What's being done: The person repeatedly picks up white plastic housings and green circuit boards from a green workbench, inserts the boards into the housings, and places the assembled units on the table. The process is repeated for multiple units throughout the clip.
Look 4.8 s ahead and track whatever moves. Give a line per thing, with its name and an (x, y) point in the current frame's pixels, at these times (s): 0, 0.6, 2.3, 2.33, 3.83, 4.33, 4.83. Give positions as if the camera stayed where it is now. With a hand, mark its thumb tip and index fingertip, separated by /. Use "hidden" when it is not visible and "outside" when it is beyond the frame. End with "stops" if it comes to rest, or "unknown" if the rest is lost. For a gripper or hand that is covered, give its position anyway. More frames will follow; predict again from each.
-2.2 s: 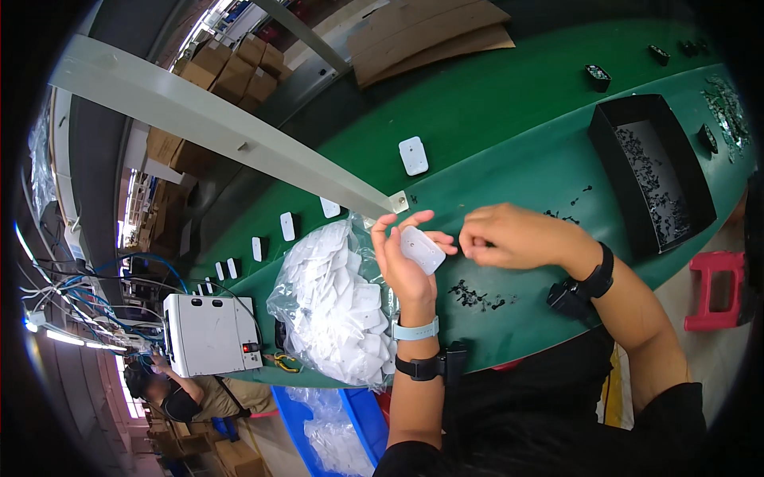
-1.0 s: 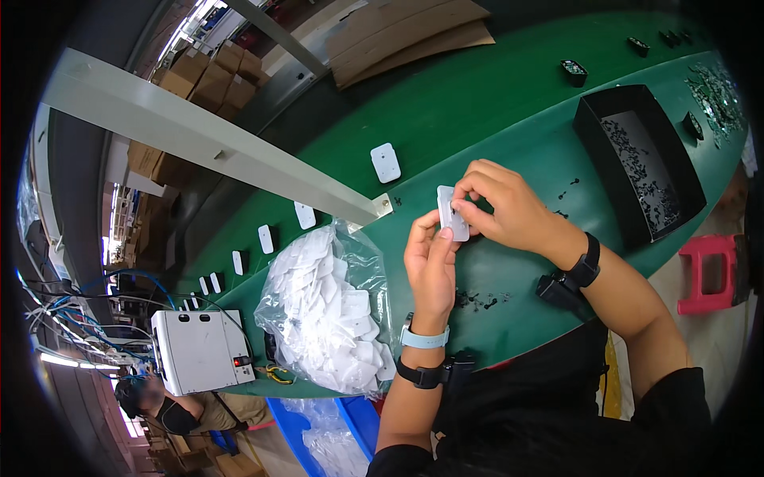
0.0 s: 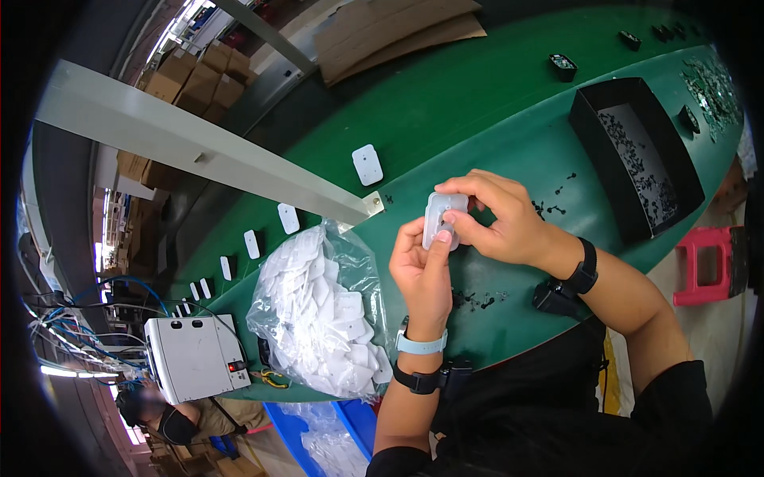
white plastic cover: (444, 221) (442, 222) (436, 209) (433, 209) (449, 211) (442, 210) (460, 215)
black housing with circuit board: (562, 67) (562, 67) hidden hidden (482, 204) (466, 199) (451, 198)
small black plastic button: (444, 223) (446, 222) (439, 200) (437, 199) hidden hidden hidden
left hand: (441, 231)/(434, 216) (441, 228)/(441, 214) (437, 208)/(441, 203) (433, 209)/(437, 203) (448, 234)/(442, 204) (452, 230)/(436, 206) (447, 227)/(430, 201)
right hand: (453, 217)/(445, 191) (454, 215)/(447, 193) (522, 59)/(522, 49) (506, 60)/(507, 51) (466, 213)/(458, 193) (461, 215)/(454, 193) (467, 226)/(468, 199)

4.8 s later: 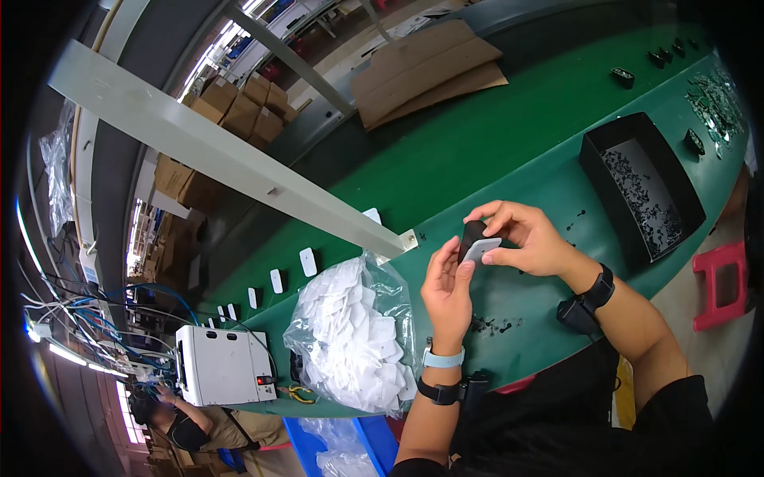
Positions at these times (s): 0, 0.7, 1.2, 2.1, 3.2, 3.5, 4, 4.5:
white plastic cover: (481, 250) (475, 252) (442, 220) (412, 201) stops
white plastic cover: hidden hidden hidden hidden hidden (388, 301) (454, 251) (459, 252)
white plastic cover: hidden hidden hidden hidden (396, 318) (423, 303) stops
black housing with circuit board: (473, 236) (473, 253) (446, 222) (415, 205) stops
left hand: (471, 261)/(456, 239) (467, 258)/(476, 250) (460, 248)/(447, 240) (458, 256)/(452, 251) (373, 329)/(370, 316) (394, 303)/(393, 293) (459, 261)/(446, 243) (467, 261)/(444, 243)
right hand: (487, 260)/(488, 237) (484, 251)/(475, 229) (459, 208)/(451, 194) (490, 239)/(481, 239) (505, 314)/(503, 312) (505, 317)/(505, 313) (479, 251)/(483, 244) (474, 253)/(482, 247)

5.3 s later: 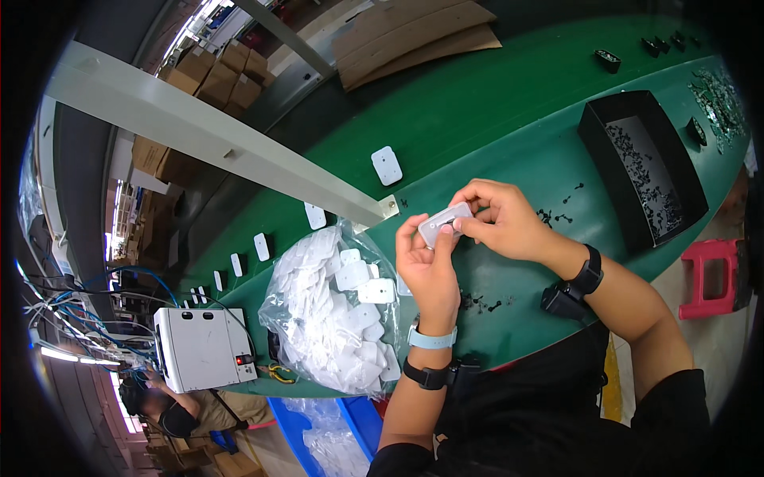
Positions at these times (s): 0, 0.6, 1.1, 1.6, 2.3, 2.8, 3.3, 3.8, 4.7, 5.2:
white plastic cover: (445, 224) (465, 225) (454, 224) (444, 217) (448, 218) (463, 214) (456, 213) (423, 154) (410, 158) (410, 158)
white plastic cover: (402, 286) (402, 286) (402, 286) (402, 286) (402, 286) (402, 286) (402, 286) (402, 286) (414, 264) (399, 267)
black housing with circuit board: (606, 61) (606, 61) (606, 61) (603, 62) (483, 219) (478, 214) (470, 208) (431, 155) (413, 163) (413, 163)
small black plastic button: (446, 223) (452, 221) (456, 219) (448, 219) (451, 206) hidden hidden hidden hidden hidden
left hand: (446, 227)/(425, 214) (459, 226)/(464, 217) (451, 225)/(457, 221) (423, 226)/(446, 217) (436, 222)/(443, 192) (462, 231)/(457, 204) (470, 234)/(452, 211) (462, 228)/(415, 209) (420, 267)/(400, 260) (403, 271)/(386, 266)
right hand: (459, 223)/(454, 210) (464, 228)/(452, 206) (562, 37)/(567, 30) (601, 68)/(603, 56) (487, 228)/(485, 187) (479, 219)/(468, 192) (476, 218)/(468, 197) (430, 149)/(421, 136) (476, 244)/(476, 243) (466, 286)/(458, 285)

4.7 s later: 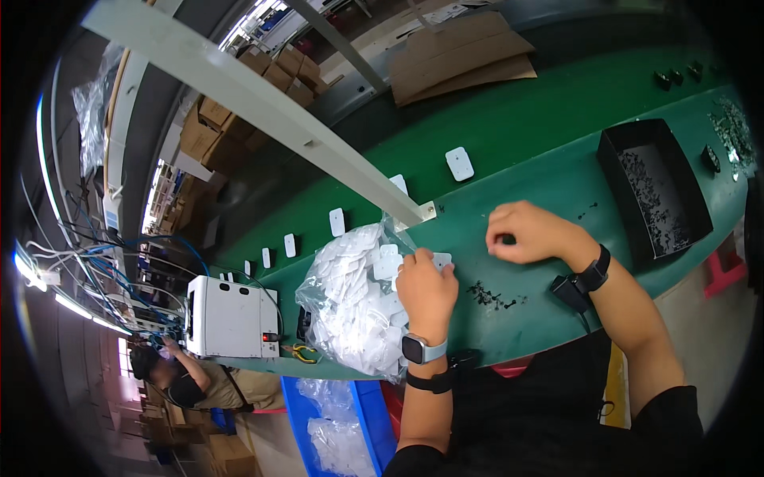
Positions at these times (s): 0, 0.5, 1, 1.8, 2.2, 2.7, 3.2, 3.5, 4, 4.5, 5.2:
white plastic cover: (442, 261) (427, 263) (432, 218) (463, 221) (468, 222) (470, 221) (473, 224) (469, 227) (473, 225) (478, 225) (465, 225)
left hand: (447, 268)/(430, 260) (431, 270)/(418, 262) (439, 218)/(416, 207) (476, 229)/(459, 210) (479, 228)/(468, 213) (473, 229)/(470, 212) (479, 232)/(475, 215) (476, 229)/(469, 215) (476, 229)/(464, 213) (479, 233)/(477, 222) (459, 226)/(461, 220)
right hand: (496, 248)/(497, 247) (485, 286)/(478, 285) (482, 273)/(483, 269) (487, 221)/(482, 215) (488, 222)/(489, 218) (492, 223)/(491, 218) (492, 227)/(491, 224) (489, 228)/(492, 220) (486, 227)/(483, 214) (486, 230)/(488, 223) (493, 172)/(499, 167)

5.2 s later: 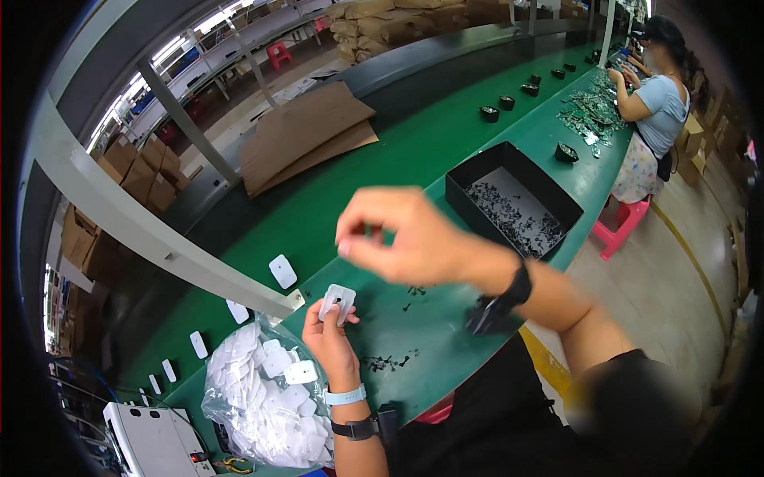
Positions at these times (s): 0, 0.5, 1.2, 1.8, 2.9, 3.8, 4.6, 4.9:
white plastic cover: (337, 303) (331, 317) (338, 309) (325, 299) (348, 287) (348, 289) (326, 238) (314, 244)
black housing with circuit board: (488, 113) (491, 117) (469, 104) (358, 293) (363, 286) (361, 284) (332, 239) (317, 248)
small black plastic button: (337, 301) (332, 317) (341, 310) (331, 293) hidden hidden hidden hidden
left hand: (332, 305)/(332, 298) (328, 320)/(325, 316) (337, 314)/(336, 309) (328, 300)/(330, 289) (349, 302)/(348, 286) (362, 307)/(346, 288) (354, 300)/(327, 289) (351, 303)/(338, 295)
right hand: (346, 250)/(351, 243) (488, 108)/(490, 99) (477, 104)/(462, 104) (371, 287)/(354, 262) (365, 289)/(352, 270) (365, 290)/(358, 275) (337, 231)/(326, 220) (338, 223)/(330, 201)

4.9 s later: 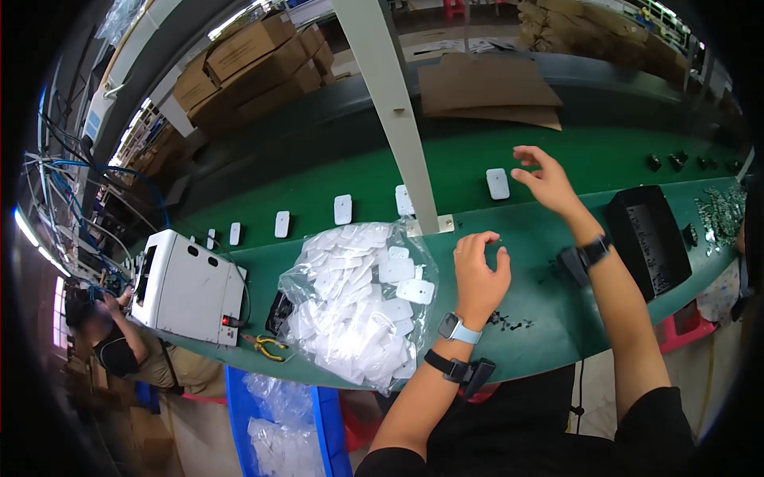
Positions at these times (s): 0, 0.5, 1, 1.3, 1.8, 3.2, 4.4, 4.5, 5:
white plastic cover: (415, 291) (415, 291) (421, 297) (418, 298) (449, 282) (527, 242) (520, 252) (516, 252) (523, 259)
small black plastic button: hidden hidden hidden hidden (497, 268) (524, 240) hidden hidden (519, 261)
left hand: (501, 251)/(496, 238) (408, 297)/(416, 277) (406, 302)/(418, 285) (405, 312)/(417, 287) (436, 285)/(437, 275) (518, 256)/(521, 239) (513, 259)/(515, 257) stops
right hand: (516, 179)/(516, 157) (532, 269)/(528, 269) (488, 302)/(480, 300) (492, 295)/(490, 292) (504, 271)/(502, 267) (528, 244)/(534, 238) (519, 259)/(519, 248) (518, 258)/(516, 244) (625, 140)/(626, 128)

